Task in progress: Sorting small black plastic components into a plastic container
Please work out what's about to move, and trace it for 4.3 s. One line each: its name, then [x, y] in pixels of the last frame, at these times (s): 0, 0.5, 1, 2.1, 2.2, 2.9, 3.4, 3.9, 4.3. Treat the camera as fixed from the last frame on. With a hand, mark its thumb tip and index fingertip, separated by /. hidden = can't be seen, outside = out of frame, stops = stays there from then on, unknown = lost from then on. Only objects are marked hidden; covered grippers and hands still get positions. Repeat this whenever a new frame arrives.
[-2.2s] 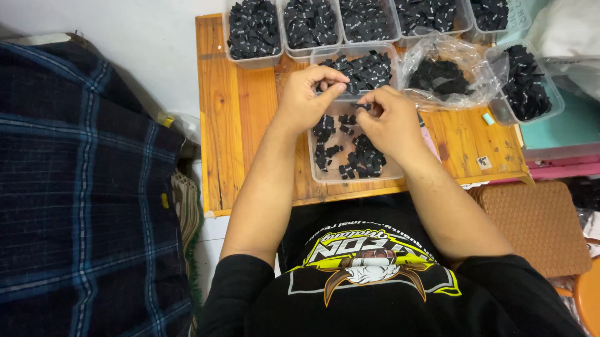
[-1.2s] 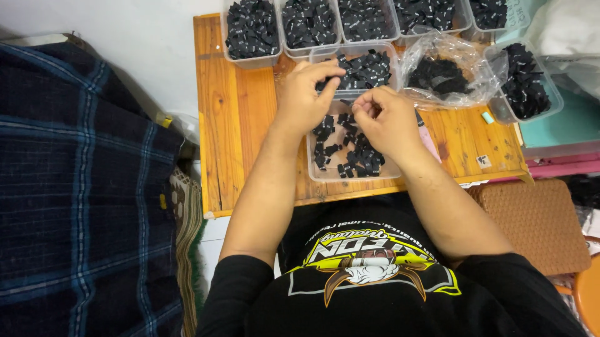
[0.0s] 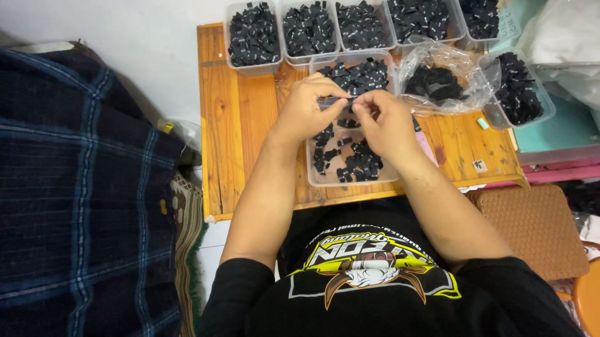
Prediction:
left hand: [347, 100]/[348, 100] [353, 107]/[352, 103] [333, 84]/[337, 64] [336, 94]/[348, 93] [336, 94]/[348, 94] [345, 101]/[346, 98] [348, 102]/[350, 100] [333, 77]/[333, 73] [325, 83]/[332, 71]
right hand: [355, 108]/[356, 105] [357, 105]/[358, 103] [366, 130]/[352, 126] [358, 136]/[351, 138] [357, 133]/[352, 134] [355, 103]/[358, 88] [355, 108]/[358, 84] [344, 126]/[341, 120] [339, 143]/[339, 136]

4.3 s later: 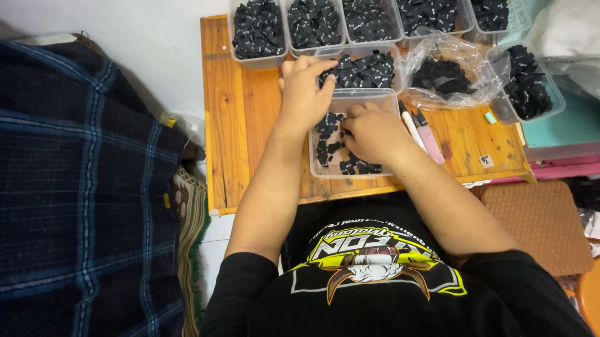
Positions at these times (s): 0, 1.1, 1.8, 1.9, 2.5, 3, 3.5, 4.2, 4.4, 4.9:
small black plastic piece: hidden hidden hidden hidden hidden hidden [355, 107] [360, 95] [355, 85] hidden
left hand: [332, 76]/[338, 64] [339, 75]/[343, 67] [334, 70]/[341, 63] [332, 70]/[342, 62] [348, 89]/[355, 73] [348, 88]/[354, 81] [351, 89]/[349, 83] [357, 96]/[357, 92] [353, 85]/[353, 83] [335, 74]/[344, 66]
right hand: [345, 137]/[344, 130] [349, 133]/[342, 129] [347, 134]/[346, 132] [353, 123]/[339, 109] [362, 110]/[352, 85] [357, 140]/[349, 140] [365, 107]/[362, 99] [366, 99]/[362, 91] [363, 99]/[367, 75] [371, 113]/[364, 105]

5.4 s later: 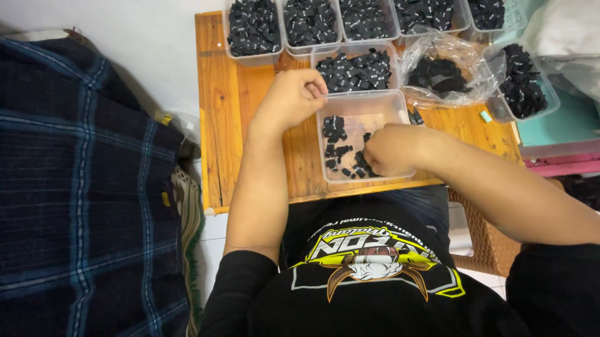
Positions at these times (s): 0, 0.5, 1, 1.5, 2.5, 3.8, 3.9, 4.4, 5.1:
small black plastic piece: hidden hidden hidden hidden [354, 99] [364, 98] [363, 96] [363, 97] [361, 89]
left hand: [322, 103]/[324, 95] [324, 92]/[328, 94] [324, 92]/[328, 93] [325, 92]/[329, 93] [346, 101]/[346, 96] [337, 79]/[342, 73] [336, 78]/[342, 70] [360, 101]/[360, 74] [354, 98]/[361, 72]
right hand: [373, 167]/[379, 168] [365, 163]/[357, 175] [383, 126]/[397, 137] [365, 127]/[363, 120] [360, 105]/[358, 96] [364, 104]/[362, 95] [365, 103]/[362, 93] [369, 96]/[366, 83] [362, 97]/[366, 87]

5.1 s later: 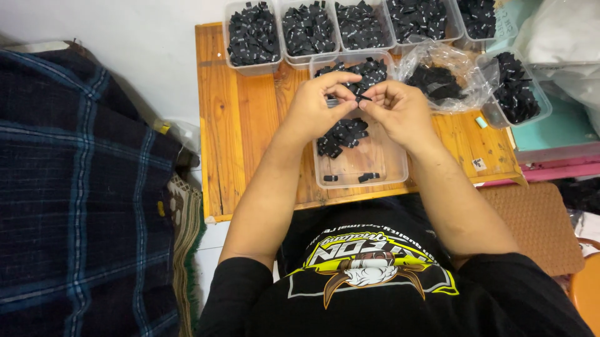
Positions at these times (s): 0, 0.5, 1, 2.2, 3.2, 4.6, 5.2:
left hand: [356, 105]/[362, 80] [352, 102]/[359, 79] [337, 87]/[349, 81] [355, 104]/[356, 99] [356, 94]/[356, 94] [353, 97]/[351, 95] [355, 105]/[357, 104]
right hand: [363, 104]/[366, 95] [362, 104]/[366, 96] [354, 122]/[351, 124] [358, 112]/[362, 89] [360, 106]/[367, 94] [358, 108]/[359, 104] [359, 105]/[361, 99]

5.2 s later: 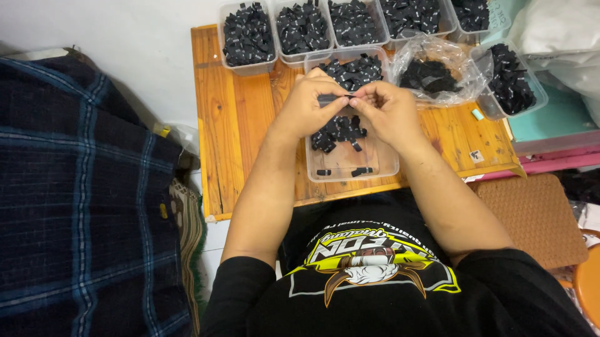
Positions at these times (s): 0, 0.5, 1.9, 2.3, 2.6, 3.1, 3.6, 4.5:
left hand: [348, 101]/[350, 100] [345, 95]/[347, 96] [344, 100]/[347, 96] [341, 97]/[346, 92] [338, 91]/[344, 91] [335, 94]/[344, 93] [345, 97]/[343, 92] [335, 83]/[340, 72]
right hand: [353, 101]/[355, 94] [349, 105]/[353, 97] [350, 106]/[349, 107] [351, 108]/[349, 101] [348, 136]/[351, 128] [348, 108]/[348, 107] [352, 104]/[353, 105] [342, 119]/[345, 122]

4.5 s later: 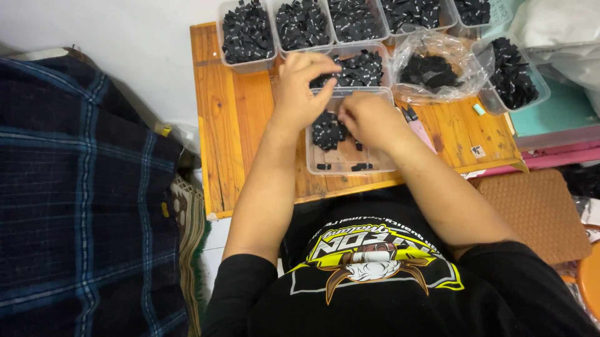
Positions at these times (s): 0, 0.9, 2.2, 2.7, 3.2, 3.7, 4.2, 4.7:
left hand: [335, 79]/[340, 68] [343, 99]/[338, 90] [350, 96]/[349, 87] [329, 78]/[327, 74] [347, 96]/[344, 88] [341, 90]/[340, 76] [341, 98]/[343, 92] [343, 97]/[341, 89]
right hand: [343, 115]/[345, 118] [356, 96]/[354, 83] [359, 91]/[361, 81] [337, 130]/[338, 119] [342, 140]/[336, 125] [345, 134]/[347, 131] [349, 99]/[351, 105] [348, 100]/[350, 95]

